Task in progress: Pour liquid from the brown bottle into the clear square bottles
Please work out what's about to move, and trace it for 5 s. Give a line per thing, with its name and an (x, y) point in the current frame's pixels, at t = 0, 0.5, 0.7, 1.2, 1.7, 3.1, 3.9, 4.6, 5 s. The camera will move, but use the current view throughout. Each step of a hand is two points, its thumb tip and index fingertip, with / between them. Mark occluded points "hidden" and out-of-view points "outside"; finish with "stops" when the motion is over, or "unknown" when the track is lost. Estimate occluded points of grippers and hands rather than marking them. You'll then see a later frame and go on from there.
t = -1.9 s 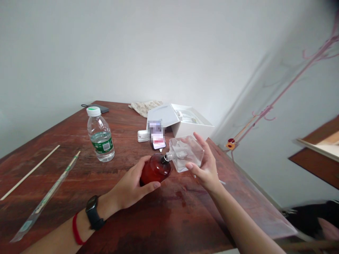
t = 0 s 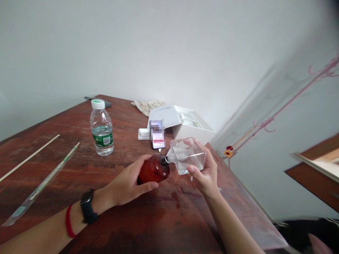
clear square bottle: (187, 156) (187, 156) (187, 156) (187, 155) (185, 154) (181, 151) (179, 150) (178, 150) (175, 149)
right hand: (187, 166)/(194, 140) (187, 166)/(193, 141) (187, 165)/(193, 141) (186, 165)/(193, 140) (184, 164)/(191, 137) (181, 163)/(186, 133) (179, 163)/(181, 130) (177, 162)/(177, 130) (175, 162)/(174, 129)

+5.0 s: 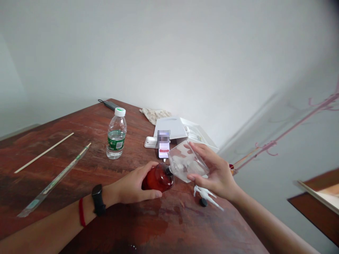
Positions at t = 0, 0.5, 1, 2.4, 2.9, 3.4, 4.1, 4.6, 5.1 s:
brown bottle: (158, 179) (155, 178) (155, 178) (155, 178) (154, 177) (147, 153) (143, 153) stops
clear square bottle: (188, 162) (179, 160) (180, 162) (181, 166) (178, 167) (167, 172) (153, 187) (150, 190) (149, 190)
left hand: (161, 196)/(162, 167) (158, 200)/(162, 169) (156, 202)/(161, 170) (156, 201)/(161, 169) (157, 197)/(159, 169) (154, 161)/(146, 148) (151, 158)/(142, 146) stops
right hand: (186, 175)/(188, 144) (178, 175)/(179, 142) (179, 175)/(183, 145) (185, 171)/(184, 161) (174, 177)/(181, 160) (165, 185)/(172, 167) (153, 208)/(158, 173) (149, 213)/(154, 176) (149, 214)/(153, 176)

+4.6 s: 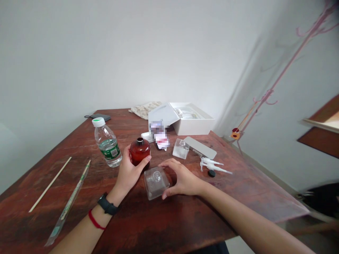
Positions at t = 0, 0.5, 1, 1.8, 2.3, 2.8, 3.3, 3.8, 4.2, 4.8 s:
left hand: (149, 156)/(138, 146) (149, 157)/(139, 147) (149, 156)/(139, 148) (149, 157)/(138, 148) (149, 157)/(138, 148) (151, 161)/(138, 146) (130, 151)/(126, 138) (137, 156)/(133, 142) (147, 156)/(130, 140) (149, 159)/(138, 147)
right hand: (163, 203)/(157, 169) (162, 203)/(157, 169) (163, 203)/(157, 169) (169, 163)/(164, 161) (168, 165)/(166, 167) (168, 165)/(167, 167) (170, 162)/(172, 173) (175, 161)/(172, 175) (177, 154)/(180, 172) (174, 157)/(178, 169)

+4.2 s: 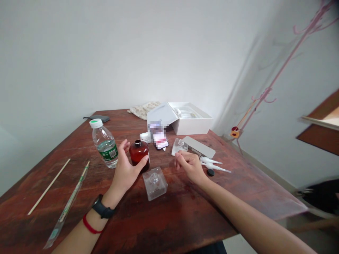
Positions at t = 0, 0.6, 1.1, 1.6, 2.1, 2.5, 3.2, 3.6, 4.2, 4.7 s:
brown bottle: (139, 155) (141, 155) (141, 151) (144, 159) (165, 178) (167, 177) (185, 147) (182, 148) stops
left hand: (145, 157)/(129, 141) (148, 159)/(137, 148) (150, 157)/(137, 142) (153, 169)/(137, 144) (172, 201)/(158, 160) (177, 208)/(162, 159) (165, 193)/(159, 170) (163, 193)/(159, 173) (163, 190)/(161, 171) (163, 188)/(161, 169)
right hand: (175, 154)/(178, 171) (172, 157)/(176, 168) (168, 161)/(169, 157) (172, 181)/(166, 154) (168, 213)/(161, 161) (167, 204)/(161, 164) (184, 156)/(184, 146) (181, 155)/(182, 146) stops

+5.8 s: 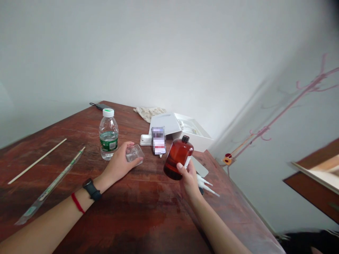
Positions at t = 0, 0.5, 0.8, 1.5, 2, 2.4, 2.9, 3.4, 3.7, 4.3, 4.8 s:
clear square bottle: (135, 154) (136, 157) (139, 161) (139, 162) (141, 166) stops
left hand: (141, 157)/(134, 146) (142, 159)/(136, 148) (145, 164)/(140, 152) (145, 164)/(141, 152) (146, 168)/(144, 153) (146, 168)/(145, 155) (143, 159)/(143, 153) (137, 149)/(135, 152) (138, 152)/(134, 156) (138, 151)/(133, 155) (140, 149)/(135, 153)

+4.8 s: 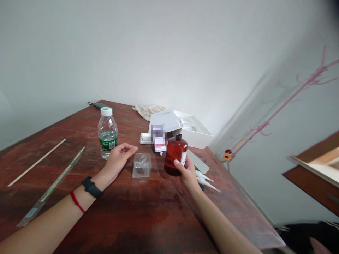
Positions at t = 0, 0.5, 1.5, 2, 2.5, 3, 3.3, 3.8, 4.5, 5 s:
left hand: (139, 148)/(135, 151) (140, 150)/(135, 150) (136, 151)/(133, 149) (130, 155)/(131, 150) (129, 156)/(129, 151) (132, 155)/(131, 152) (132, 154)/(131, 152) (134, 153)/(132, 153) (136, 148)/(131, 149) (136, 149)/(130, 149)

